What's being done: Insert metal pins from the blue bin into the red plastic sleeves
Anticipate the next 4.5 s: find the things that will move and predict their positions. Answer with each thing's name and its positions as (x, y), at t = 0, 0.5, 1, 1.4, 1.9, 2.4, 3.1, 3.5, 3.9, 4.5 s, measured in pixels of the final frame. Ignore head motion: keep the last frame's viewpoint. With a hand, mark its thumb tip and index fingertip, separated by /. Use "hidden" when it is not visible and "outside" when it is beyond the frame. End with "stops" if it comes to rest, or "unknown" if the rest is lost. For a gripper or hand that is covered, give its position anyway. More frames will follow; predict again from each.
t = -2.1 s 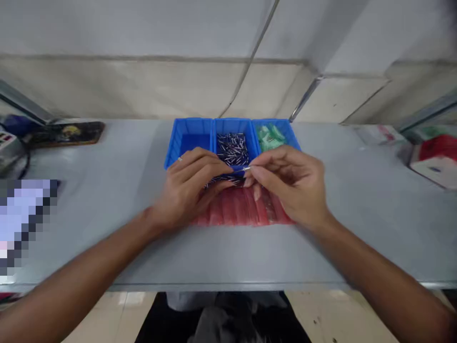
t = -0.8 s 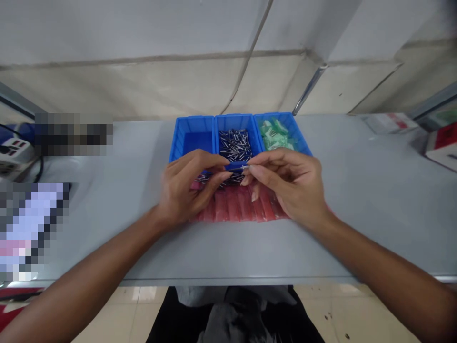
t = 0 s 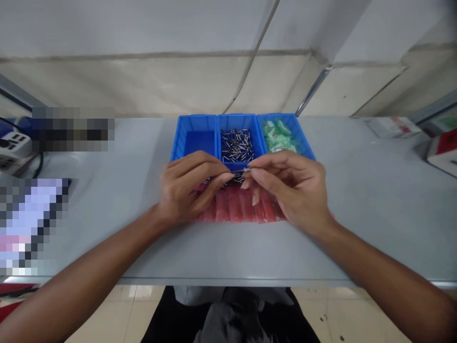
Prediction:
small metal pin: (241, 171) (242, 169) (243, 171) (247, 143) hidden hidden hidden hidden hidden hidden
left hand: (231, 174)/(231, 177) (229, 173)/(231, 173) (231, 175)/(234, 174) (221, 166)/(221, 177) (216, 162)/(218, 175) (209, 164)/(218, 177) (233, 177)/(228, 174) (232, 178)/(228, 175) (229, 175)/(230, 171) (231, 176)/(231, 173)
right hand: (253, 174)/(252, 167) (256, 173)/(253, 167) (255, 175)/(252, 167) (264, 160)/(256, 140) (247, 190)/(231, 184) (249, 178)/(236, 176) (250, 176)/(252, 171) (252, 177)/(254, 170) stops

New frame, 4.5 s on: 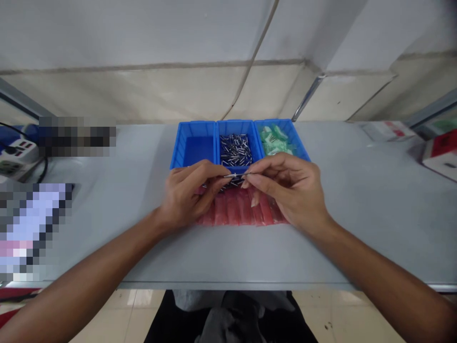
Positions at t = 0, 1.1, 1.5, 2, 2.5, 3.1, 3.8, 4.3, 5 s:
red ribbed plastic sleeve sheet: (240, 207) (240, 207) (240, 207) (240, 207) (240, 207) (251, 200) (246, 195) (240, 195) (240, 195)
left hand: (229, 179)/(229, 175) (203, 149)/(213, 166) (223, 122)/(218, 137) (225, 172)/(226, 155) (212, 171)/(228, 160) (231, 220)/(242, 195) (225, 208)/(233, 189) (231, 158)/(234, 156) (242, 170)/(246, 152)
right hand: (250, 177)/(252, 171) (254, 174)/(239, 171) (240, 182)/(231, 185) (240, 182)/(236, 185) (273, 172)/(260, 159) (278, 208)/(271, 180) (275, 198)/(267, 182) (252, 180)/(243, 182) (253, 151)/(252, 154)

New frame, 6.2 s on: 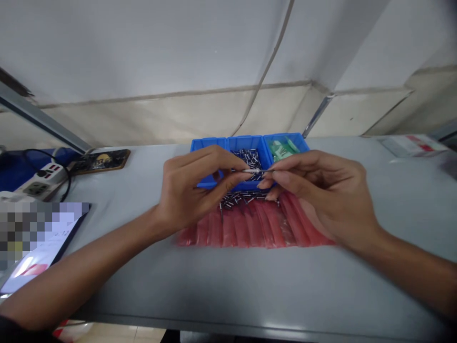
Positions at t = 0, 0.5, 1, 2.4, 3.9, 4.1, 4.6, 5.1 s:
left hand: (252, 178)/(252, 175) (249, 176)/(247, 177) (249, 175)/(246, 183) (243, 164)/(242, 159) (236, 170)/(246, 174) (230, 153)/(237, 156) (250, 185)/(260, 181) (242, 172)/(251, 179)
right hand: (276, 179)/(276, 169) (274, 180)/(271, 165) (273, 184)/(268, 168) (268, 192)/(264, 159) (276, 197)/(267, 170) (278, 189)/(271, 171) (275, 194)/(268, 175) (271, 206)/(251, 180)

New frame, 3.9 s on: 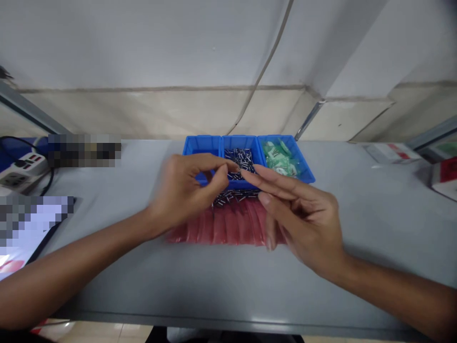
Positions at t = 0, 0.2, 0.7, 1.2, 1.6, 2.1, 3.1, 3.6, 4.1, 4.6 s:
small metal pin: hidden hidden hidden hidden hidden hidden (253, 177) (249, 177) (239, 172) (251, 178)
left hand: (229, 166)/(238, 172) (223, 150)/(230, 153) (241, 182)/(251, 178) (234, 169)/(243, 176) (230, 156)/(232, 162) (234, 166)/(232, 171) (242, 186)/(236, 180) (239, 182)/(236, 179) (234, 178)/(227, 193) (243, 184)/(246, 178)
right hand: (265, 194)/(258, 168) (268, 187)/(262, 169) (265, 191)/(259, 173) (261, 204)/(242, 177) (257, 202)/(237, 200) (252, 197)/(239, 198) (263, 181)/(259, 174) (262, 182)/(259, 175) (255, 195)/(246, 169) (259, 177)/(270, 182)

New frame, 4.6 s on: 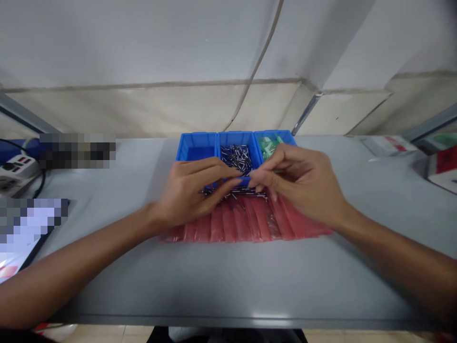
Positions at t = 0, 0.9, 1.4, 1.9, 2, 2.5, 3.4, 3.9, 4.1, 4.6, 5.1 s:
left hand: (239, 182)/(241, 176) (209, 150)/(222, 150) (232, 179)/(241, 172) (230, 174)/(230, 180) (232, 178)/(231, 177) (223, 171)/(225, 173) (225, 171)/(225, 165) (224, 174)/(218, 183) (225, 175)/(220, 185) (229, 173)/(226, 170) (228, 177)/(221, 183)
right hand: (255, 174)/(266, 179) (244, 201)/(240, 203) (247, 170)/(246, 171) (250, 180)/(247, 169) (251, 177)/(250, 167) (257, 176)/(256, 165) (261, 178)/(255, 168) (259, 177)/(257, 166) (257, 180)/(253, 167) (259, 178)/(253, 171) (254, 178)/(247, 169)

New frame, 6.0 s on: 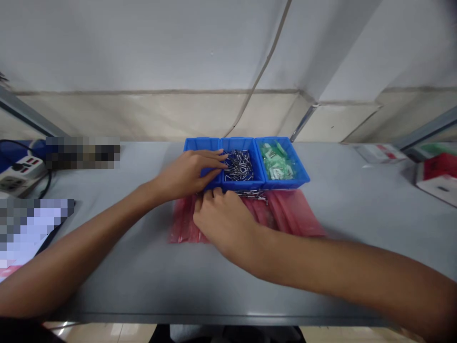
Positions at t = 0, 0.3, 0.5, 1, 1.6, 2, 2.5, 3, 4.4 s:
small metal pin: hidden hidden hidden hidden hidden hidden (241, 168) (242, 176) (242, 180)
left hand: (221, 172)/(232, 170) (220, 171)/(231, 169) (220, 171)/(232, 169) (218, 170)/(232, 162) (221, 187)/(231, 173) (223, 187)/(228, 175) (234, 170)/(243, 160) (233, 178)/(240, 173) (234, 181)/(230, 185)
right hand: (209, 211)/(206, 213) (200, 209)/(202, 215) (197, 206)/(199, 212) (211, 200)/(207, 207) (222, 209)/(219, 212) (184, 216)/(198, 220) (254, 174)/(238, 174) (257, 179)/(257, 177) (255, 185)/(255, 175)

